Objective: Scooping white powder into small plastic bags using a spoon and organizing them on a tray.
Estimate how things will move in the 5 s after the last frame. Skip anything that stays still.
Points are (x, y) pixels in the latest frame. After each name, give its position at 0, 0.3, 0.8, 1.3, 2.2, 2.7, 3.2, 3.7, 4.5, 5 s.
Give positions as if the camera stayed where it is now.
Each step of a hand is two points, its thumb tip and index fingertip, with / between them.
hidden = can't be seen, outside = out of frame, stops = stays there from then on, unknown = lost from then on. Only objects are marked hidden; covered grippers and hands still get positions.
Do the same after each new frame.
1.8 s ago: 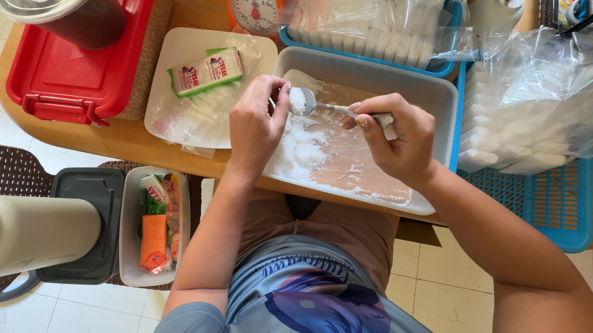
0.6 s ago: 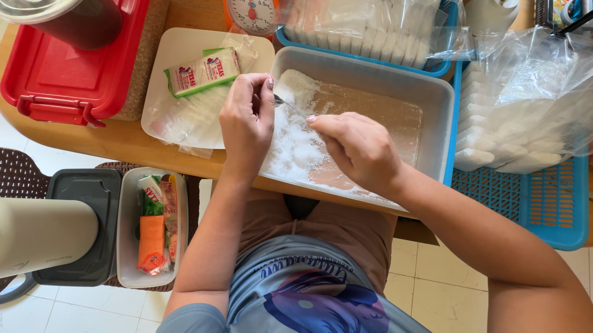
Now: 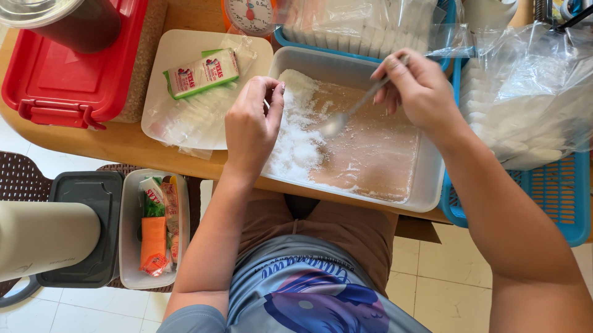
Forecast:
metal spoon: (360, 102) (356, 127) (341, 115) (355, 90) (329, 107) (321, 115) (296, 119) (347, 80) (330, 115) (355, 93)
left hand: (280, 88)/(277, 92) (282, 87)/(280, 92) (282, 88)/(281, 91) (282, 90)/(281, 94) (282, 87)/(282, 92) (281, 86)/(282, 91) (271, 83)/(274, 86) (267, 85)/(267, 88) (280, 87)/(278, 93) (280, 87)/(278, 93)
right hand: (388, 60)/(377, 78) (371, 84)/(365, 100) (362, 80)/(353, 92) (406, 59)/(392, 72) (342, 115)/(345, 110) (330, 136)/(328, 124) (310, 144)/(304, 139) (389, 79)/(384, 81) (353, 89)/(343, 99) (396, 55)/(387, 68)

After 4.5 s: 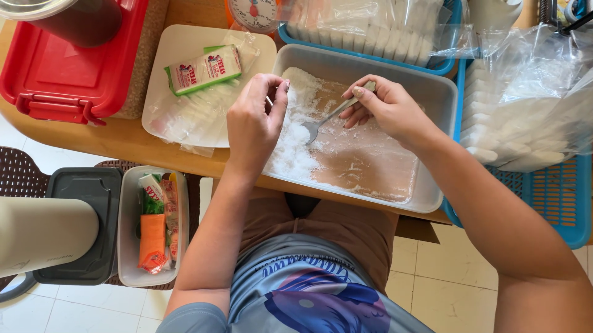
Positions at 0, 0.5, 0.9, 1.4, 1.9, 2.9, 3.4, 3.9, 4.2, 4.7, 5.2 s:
metal spoon: (334, 114) (359, 92) (355, 86) (341, 97) (329, 108) (356, 76) (355, 136) (333, 129) (347, 115) (359, 90) (348, 97)
right hand: (357, 87)/(347, 98) (402, 54)/(392, 66) (404, 63)/(390, 73) (370, 97)/(365, 92) (339, 123)/(342, 116) (393, 74)/(391, 71) (361, 94)/(360, 112) (346, 102)/(339, 111) (370, 77)/(359, 91) (406, 63)/(395, 76) (381, 95)/(376, 96)

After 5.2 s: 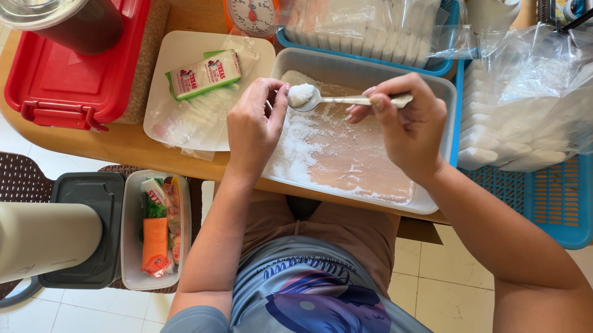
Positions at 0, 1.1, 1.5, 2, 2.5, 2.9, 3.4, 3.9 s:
metal spoon: (346, 99) (306, 121) (320, 107) (356, 98) (335, 118) (338, 117) (357, 89) (341, 94)
left hand: (284, 90)/(284, 95) (279, 85)/(282, 90) (273, 82)/(276, 87) (273, 86)/(274, 88) (276, 82)/(277, 88) (276, 82)/(277, 88) (278, 87)/(278, 92) (279, 87)/(279, 92)
right hand: (379, 97)/(374, 98) (316, 145)/(312, 140) (336, 129)/(330, 122) (378, 75)/(372, 85) (350, 94)/(346, 101) (357, 90)/(349, 100) (405, 58)/(394, 69) (374, 91)/(368, 88)

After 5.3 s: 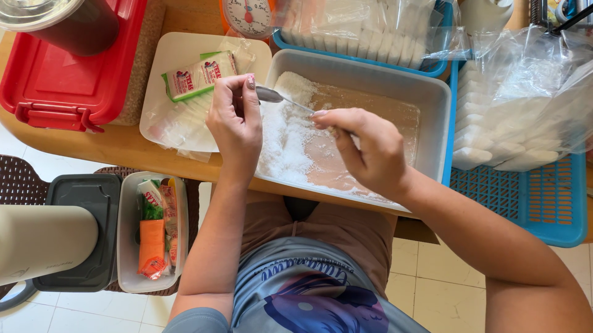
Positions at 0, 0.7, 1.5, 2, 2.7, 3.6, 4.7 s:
metal spoon: (300, 106) (355, 116) (331, 126) (351, 91) (333, 97) (298, 120) (350, 126)
left hand: (246, 80)/(252, 86) (278, 90)/(275, 97) (278, 88)/(278, 94) (278, 90)/(277, 96) (280, 92)/(278, 96) (262, 84)/(265, 89) (271, 84)/(272, 91)
right hand: (333, 128)/(318, 120) (370, 76)/(364, 97) (352, 91)/(342, 104) (399, 59)/(384, 73) (363, 96)/(358, 91) (309, 142)/(304, 134) (360, 87)/(356, 106)

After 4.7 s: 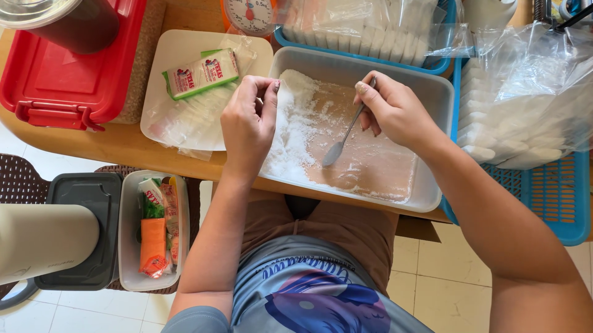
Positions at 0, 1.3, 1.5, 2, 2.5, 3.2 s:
metal spoon: (351, 124) (351, 84) (348, 85) (331, 99) (308, 115) (319, 101)
small clear plastic bag: (261, 103) (263, 104) (263, 104) (264, 104) (263, 105) (270, 115)
left hand: (272, 82)/(274, 89) (276, 87)/(277, 93) (276, 88)/(277, 93) (277, 88)/(277, 94) (275, 84)/(278, 92) (259, 80)/(263, 86)
right hand: (362, 85)/(358, 104) (402, 61)/(385, 71) (390, 70)/(379, 74) (359, 104)/(355, 98) (318, 137)/(316, 126) (340, 122)/(336, 115)

